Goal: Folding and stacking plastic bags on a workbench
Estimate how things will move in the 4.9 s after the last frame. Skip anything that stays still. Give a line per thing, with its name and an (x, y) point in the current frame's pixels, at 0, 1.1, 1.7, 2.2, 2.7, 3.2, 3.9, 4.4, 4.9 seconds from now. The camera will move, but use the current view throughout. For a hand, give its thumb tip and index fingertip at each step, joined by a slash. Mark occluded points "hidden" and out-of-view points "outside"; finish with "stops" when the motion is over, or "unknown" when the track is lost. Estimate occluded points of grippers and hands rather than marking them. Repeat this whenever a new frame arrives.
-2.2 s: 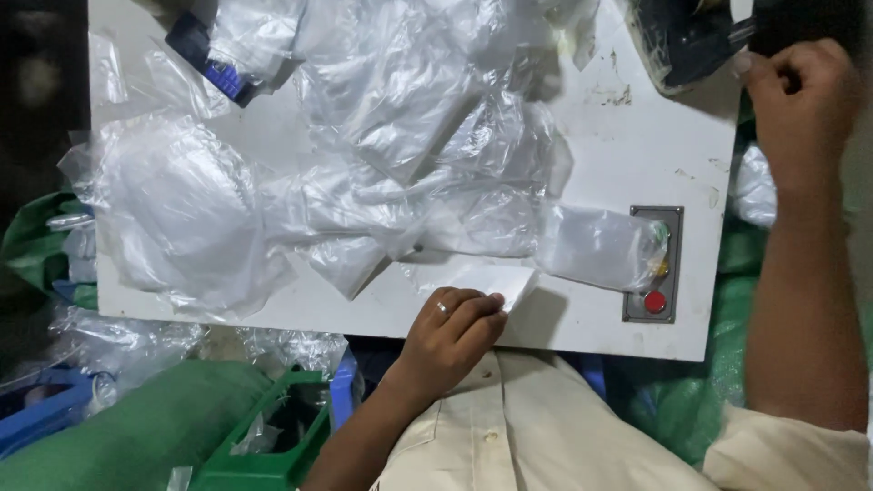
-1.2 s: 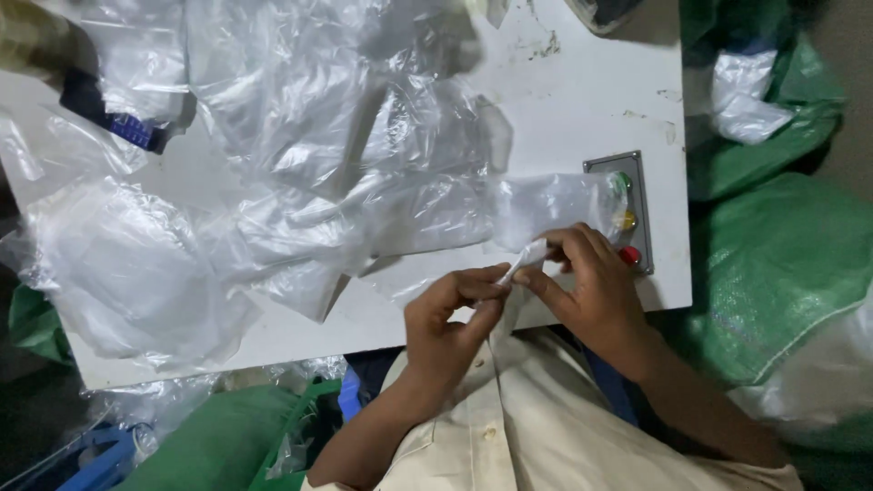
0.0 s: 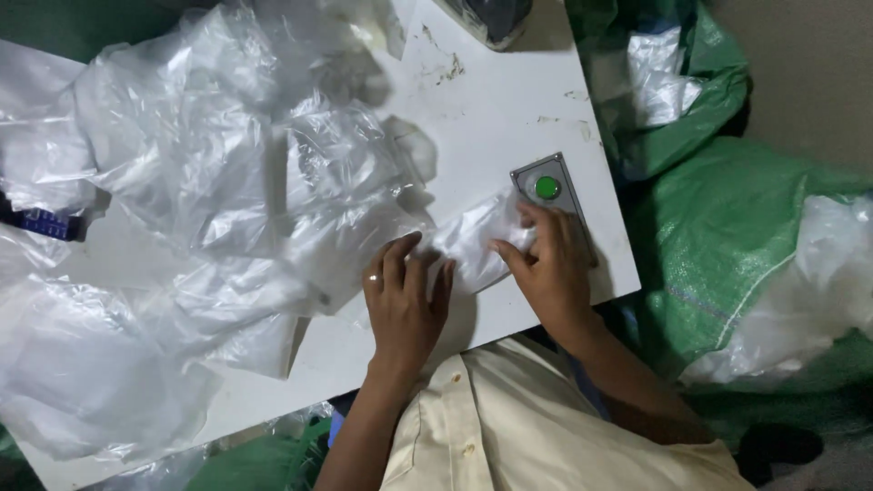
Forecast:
wrapped packet of folded plastic bags: (477, 241) (411, 230) stops
stack of translucent plastic bags: hidden outside outside (482, 86) (521, 133) (448, 371) (291, 354) (393, 385) (406, 399)
stack of translucent plastic bags: hidden (22, 100) outside (297, 247) (314, 296) stops
left hand: (456, 259)/(439, 253) outside outside (103, 234)/(79, 177) (78, 267)/(74, 256) (415, 425)/(423, 400) (319, 396)/(310, 377) (388, 450)/(402, 432) (363, 431)/(351, 397)
right hand: (492, 239)/(520, 208) outside outside (505, 121)/(507, 112) (524, 186)/(550, 96) (499, 372)/(481, 345) (534, 221)/(533, 207) (464, 374)/(426, 325) (418, 382)/(404, 391)

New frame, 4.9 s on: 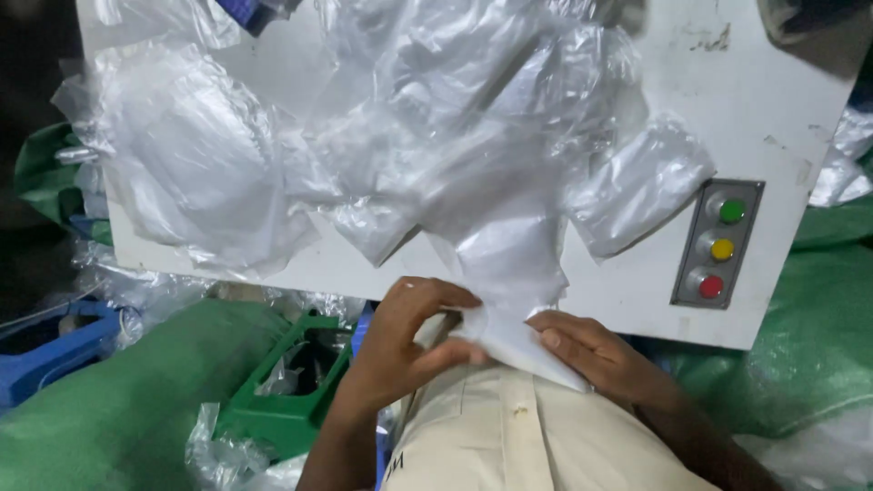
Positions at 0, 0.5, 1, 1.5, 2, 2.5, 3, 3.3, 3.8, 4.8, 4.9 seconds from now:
stack of translucent plastic bags: (518, 344) (559, 242) (569, 230) (549, 248) (536, 256) (480, 289) (482, 282) (513, 249) (513, 186) hidden hidden
single clear plastic bag: hidden hidden hidden (195, 181) (214, 199) (377, 234) (451, 211) (455, 228) (508, 187) hidden hidden
left hand: (490, 353)/(481, 316) (495, 286)/(477, 256) (309, 234)/(303, 239) (273, 222)/(268, 208) (257, 223)/(259, 223) (423, 255)/(404, 261) (453, 226)/(458, 243) (504, 251)/(496, 250) (492, 240)/(488, 228) (448, 267)/(431, 248) (476, 268)/(446, 242)
right hand: (542, 335)/(511, 335) (555, 269)/(568, 247) (528, 250)/(531, 225) (525, 259)/(552, 219) (517, 263)/(535, 231) (473, 297)/(469, 248) (492, 296)/(488, 265) (507, 261)/(503, 225) (529, 286)/(546, 252) (537, 233)/(572, 203) (526, 238)/(566, 200)

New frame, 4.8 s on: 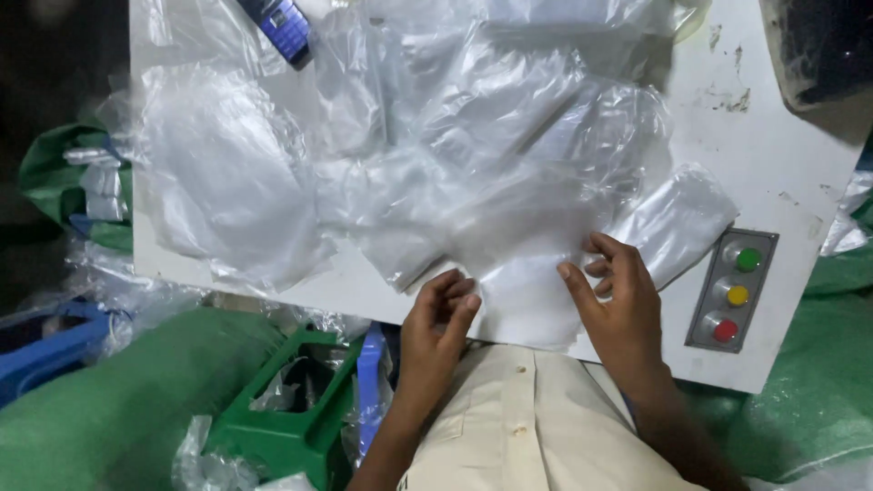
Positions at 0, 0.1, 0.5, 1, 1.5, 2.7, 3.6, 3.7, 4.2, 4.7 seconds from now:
stack of translucent plastic bags: (525, 259) (527, 266) (532, 266) (522, 273) (552, 398) (533, 378) (557, 288) (534, 289) (542, 286) (573, 307)
single clear plastic bag: hidden hidden hidden hidden hidden hidden (229, 212) (232, 214) (295, 249) (528, 248)
left hand: (477, 295)/(457, 274) (504, 297)/(471, 269) (527, 266)/(484, 252) (491, 290)/(480, 267) (502, 395)/(502, 376) (517, 397)/(505, 355) (317, 262)/(303, 266) (296, 252)/(274, 262) (335, 256)/(326, 265) (507, 263)/(512, 280)
right hand: (565, 266)/(598, 239) (553, 270)/(591, 235) (549, 280)/(594, 237) (539, 306)/(562, 260) (564, 403)/(539, 381) (567, 359)/(526, 338) (531, 304)/(533, 286) (517, 298)/(523, 281) (527, 296)/(540, 273) (559, 313)/(576, 299)

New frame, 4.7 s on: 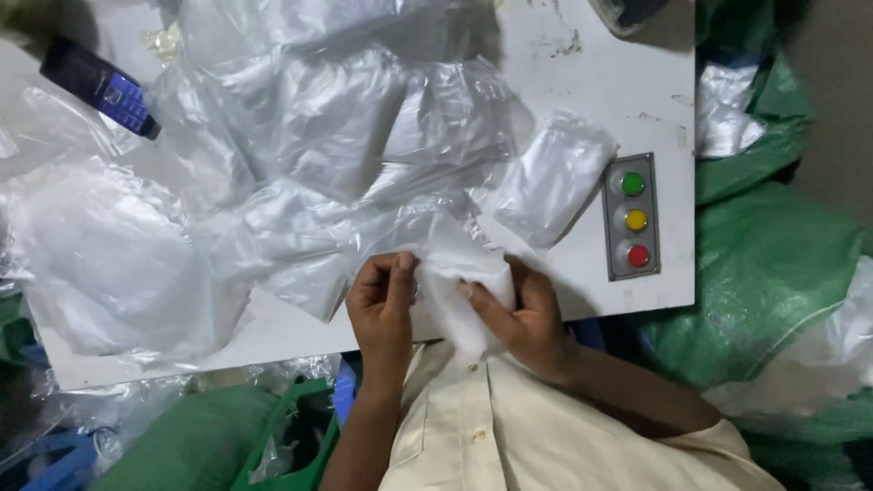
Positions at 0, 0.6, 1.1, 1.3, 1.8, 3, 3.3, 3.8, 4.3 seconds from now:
wrapped packet of folded plastic bags: (551, 179) (551, 179) (551, 179) (551, 179) (551, 179) (551, 179) (551, 179) (551, 179) (566, 132)
stack of translucent plastic bags: (467, 280) (451, 270) (503, 229) (500, 231) (505, 228) (504, 229) (502, 226) (510, 210) outside
single clear plastic bag: (402, 239) (416, 247) (491, 224) (494, 227) (502, 227) (509, 221) (505, 219) (523, 201) outside
left hand: (399, 259)/(412, 274) (462, 264)/(453, 260) (505, 270)/(502, 256) (515, 275)/(503, 229) (490, 243)/(486, 235) (497, 271)/(489, 278) (513, 265)/(507, 275) (545, 245)/(541, 250) (592, 154)/(588, 143)
right hand: (455, 290)/(467, 271) (479, 320)/(478, 285) (553, 250)/(560, 229) (534, 247)/(536, 238) (499, 310)/(505, 286) outside outside (552, 229)/(560, 255) (847, 170)/outside

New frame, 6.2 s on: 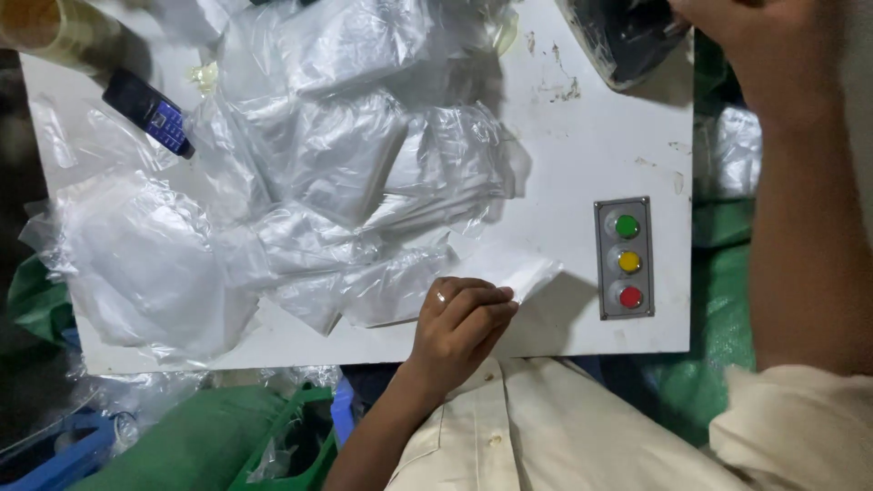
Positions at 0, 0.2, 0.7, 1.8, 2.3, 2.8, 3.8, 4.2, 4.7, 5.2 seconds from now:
wrapped packet of folded plastic bags: (507, 276) (512, 267) (522, 251) hidden hidden hidden hidden hidden hidden hidden
stack of translucent plastic bags: hidden hidden hidden hidden hidden hidden outside (597, 134) (640, 215) (500, 347)
stack of translucent plastic bags: hidden hidden hidden hidden hidden hidden (229, 14) (277, 205) (401, 274) (401, 274)
strip of tan tape: hidden hidden hidden hidden outside (745, 295) hidden hidden hidden hidden
left hand: (512, 305)/(510, 310) (520, 299)/(519, 305) (556, 287)/(554, 290) (505, 276)/(504, 279) (478, 291)/(479, 293) (421, 277)/(423, 275) outside/(186, 2) (237, 252)/(236, 208) (378, 314)/(317, 271) (448, 356)/(460, 339)

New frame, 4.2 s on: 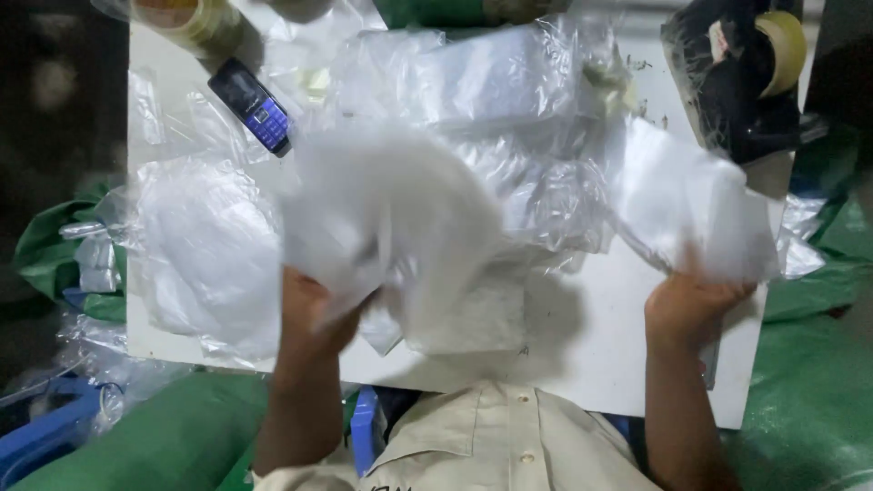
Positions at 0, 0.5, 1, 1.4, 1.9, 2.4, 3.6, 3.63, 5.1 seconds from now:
stack of translucent plastic bags: (689, 202) (736, 292) (577, 398) (531, 332) (541, 388) (593, 410) (627, 387) (624, 387) (606, 345)
stack of translucent plastic bags: (389, 225) (476, 307) stops
left hand: (379, 277)/(368, 227) (480, 352)/(434, 302) (529, 400)/(543, 385) (533, 382)/(525, 378) (518, 434)/(517, 444) (575, 410)/(556, 423) (588, 406)/(594, 388) (592, 413)/(601, 401) (314, 294)/(293, 340)
right hand: (684, 233)/(748, 257) (735, 316)/(811, 318) (609, 424)/(619, 409) (714, 354)/(716, 343) (645, 468)/(645, 362) (699, 409)/(689, 372) (647, 391)/(602, 351) (636, 386)/(593, 336) (609, 358)/(606, 335)

